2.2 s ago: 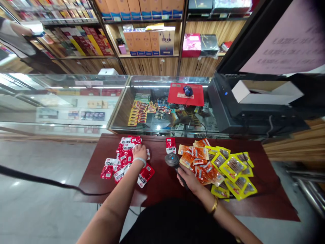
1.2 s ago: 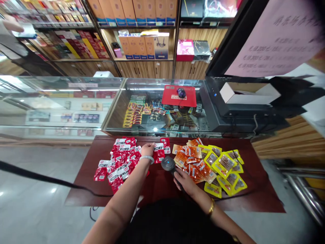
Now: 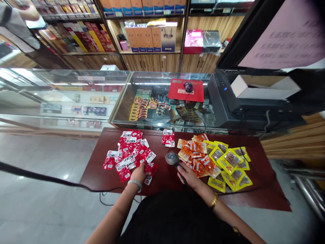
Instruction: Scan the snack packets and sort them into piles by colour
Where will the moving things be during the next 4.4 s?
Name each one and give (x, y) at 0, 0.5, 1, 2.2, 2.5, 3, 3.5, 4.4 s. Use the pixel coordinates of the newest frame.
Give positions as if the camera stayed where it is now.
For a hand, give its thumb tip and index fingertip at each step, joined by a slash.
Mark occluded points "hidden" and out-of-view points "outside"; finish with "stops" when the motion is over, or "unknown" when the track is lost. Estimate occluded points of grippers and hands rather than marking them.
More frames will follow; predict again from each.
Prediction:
handheld barcode scanner: (173, 160) (177, 155) (180, 155) (175, 160) (174, 161) (175, 160) (175, 159) (169, 166)
red snack packet: (150, 173) (165, 156) (173, 147) hidden hidden hidden hidden hidden
red snack packet: hidden hidden hidden (168, 146) (175, 144) stops
red snack packet: hidden hidden hidden (143, 145) (144, 145) (150, 148) (166, 144) hidden
left hand: (149, 173)/(146, 167) (164, 156)/(161, 154) (161, 154)/(160, 146) (166, 145)/(164, 141) (148, 145)/(143, 139) (150, 147)/(147, 143) (165, 143)/(163, 141) (145, 174)/(141, 168)
right hand: (178, 167)/(175, 168) (183, 163)/(180, 165) (184, 162)/(182, 165) (181, 167)/(179, 170) (180, 167)/(178, 170) (181, 167)/(180, 170) (181, 166)/(178, 167) (175, 172)/(173, 173)

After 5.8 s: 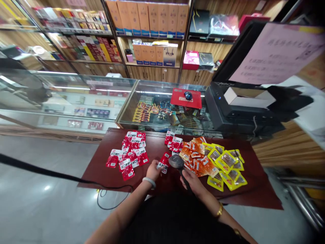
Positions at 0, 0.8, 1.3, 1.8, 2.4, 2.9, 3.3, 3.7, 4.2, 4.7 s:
handheld barcode scanner: (177, 163) (176, 167) (171, 167) (165, 166) (147, 167) (153, 167) (159, 165) (155, 166) (161, 162) (163, 160)
red snack packet: (164, 163) (178, 157) hidden hidden hidden hidden hidden hidden hidden hidden
red snack packet: (142, 157) (146, 155) (162, 152) (165, 156) (165, 156) (165, 156) hidden hidden hidden hidden
red snack packet: (127, 169) (127, 169) (127, 169) (126, 166) (128, 169) (142, 157) (164, 155) (164, 155) hidden hidden
red snack packet: hidden hidden hidden hidden hidden hidden (136, 157) (146, 164) (153, 163) hidden
left hand: (164, 167)/(161, 165) (147, 158)/(141, 155) (164, 157)/(161, 154) (141, 168)/(138, 163) (130, 177)/(125, 177) (143, 166)/(143, 163) (149, 163)/(144, 153) (148, 173)/(145, 160) (152, 167)/(149, 163) (150, 153)/(146, 147)
right hand: (183, 170)/(180, 171) (181, 173)/(178, 174) (176, 174)/(173, 173) (170, 173)/(167, 172) (152, 173)/(152, 173) (159, 173)/(158, 174) (163, 171)/(162, 173) (160, 171)/(159, 172) (165, 167)/(165, 170) (166, 166)/(166, 169)

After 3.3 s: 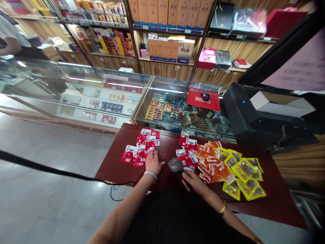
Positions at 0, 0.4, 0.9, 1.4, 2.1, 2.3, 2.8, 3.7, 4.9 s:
handheld barcode scanner: (177, 166) (172, 167) (179, 163) (180, 162) (177, 164) (177, 164) (177, 164) (179, 159) (183, 159)
red snack packet: (151, 155) (160, 163) (166, 163) hidden hidden hidden hidden hidden hidden
red snack packet: hidden hidden hidden (155, 144) (164, 151) (165, 160) (166, 160) (182, 168) (182, 168)
red snack packet: hidden hidden hidden hidden (157, 137) (157, 137) (157, 137) (166, 151) (173, 150)
left hand: (163, 162)/(158, 152) (161, 172)/(159, 159) (166, 167)/(162, 162) (165, 152)/(160, 145) (161, 154)/(166, 147) (163, 156)/(163, 150) (160, 157)/(160, 157) (166, 156)/(166, 149) (165, 139)/(162, 133)
right hand: (182, 173)/(179, 174) (179, 173)/(175, 173) (184, 170)/(182, 171) (185, 169)/(183, 171) (182, 170)/(180, 172) (183, 170)/(180, 172) (183, 170)/(179, 171) (184, 165)/(181, 166) (187, 165)/(185, 169)

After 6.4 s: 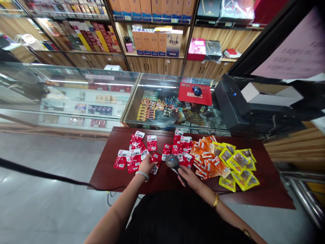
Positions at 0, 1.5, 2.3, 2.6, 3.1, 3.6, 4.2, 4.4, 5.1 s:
handheld barcode scanner: (173, 163) (174, 160) (165, 163) (168, 162) (168, 163) (171, 160) (163, 165) stops
red snack packet: (152, 143) (166, 147) hidden hidden hidden hidden hidden hidden hidden
red snack packet: hidden hidden (149, 152) (154, 158) (156, 160) (163, 160) hidden hidden hidden
red snack packet: hidden hidden (138, 158) (138, 158) (138, 158) (138, 158) (150, 161) (152, 161) (162, 152)
left hand: (156, 162)/(152, 159) (161, 145)/(161, 146) (156, 166)/(152, 154) (154, 161)/(148, 156) (154, 166)/(151, 163) (163, 163)/(161, 157) (149, 165)/(144, 157) (152, 164)/(149, 162) (156, 156)/(156, 155)
right hand: (178, 168)/(175, 169) (180, 166)/(177, 169) (171, 169)/(171, 172) (174, 168)/(173, 171) (174, 168)/(171, 169) (176, 168)/(174, 169) (169, 170)/(167, 171) stops

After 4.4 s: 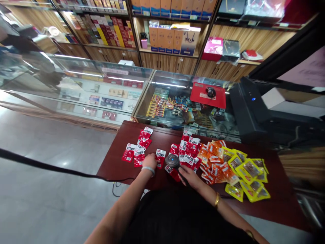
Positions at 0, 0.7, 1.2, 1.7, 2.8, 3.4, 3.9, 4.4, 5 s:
handheld barcode scanner: (173, 162) (171, 163) (159, 161) (164, 159) (168, 153) (168, 155) (170, 154) (170, 154) (171, 156)
red snack packet: (160, 158) (170, 150) (170, 150) (170, 150) hidden hidden hidden hidden hidden
red snack packet: (139, 157) (139, 157) (143, 157) (152, 150) hidden hidden hidden hidden hidden
red snack packet: (147, 134) (147, 134) (147, 134) (147, 134) (160, 141) hidden hidden hidden hidden
red snack packet: hidden hidden hidden (141, 145) (141, 145) (141, 144) (158, 150) hidden hidden
red snack packet: hidden hidden hidden hidden (143, 136) (143, 136) (143, 136) (143, 136) (154, 146)
left hand: (158, 161)/(155, 158) (163, 154)/(163, 152) (143, 160)/(138, 159) (152, 152)/(151, 156) (156, 141)/(154, 145) (149, 145)/(144, 141) (158, 152)/(156, 153) unknown
right hand: (179, 168)/(176, 170) (177, 168)/(173, 169) (165, 165)/(163, 168) (171, 164)/(169, 167) (175, 158)/(172, 161) (174, 160)/(172, 163) (176, 159)/(173, 160) (177, 160)/(175, 163) (177, 161)/(175, 164)

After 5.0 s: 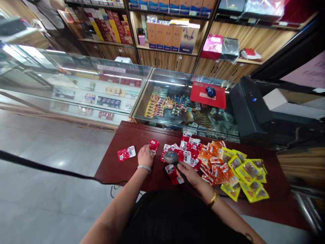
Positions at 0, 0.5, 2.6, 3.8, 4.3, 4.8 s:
handheld barcode scanner: (172, 159) (173, 156) (196, 173) (200, 184) (179, 177) (149, 161)
red snack packet: (153, 148) (159, 155) hidden hidden hidden hidden
red snack packet: (126, 153) (126, 153) (189, 154) hidden hidden hidden
red snack packet: hidden hidden hidden hidden (158, 163) (141, 146)
left hand: (154, 154)/(151, 146) (158, 158)/(156, 155) (184, 153)/(182, 151) (176, 170)/(175, 172) (157, 161)/(158, 162) (139, 146)/(141, 146)
right hand: (178, 165)/(176, 167) (180, 164)/(175, 164) (204, 184)/(197, 181) (212, 195)/(200, 188) (185, 188)/(179, 180) (153, 169)/(154, 164)

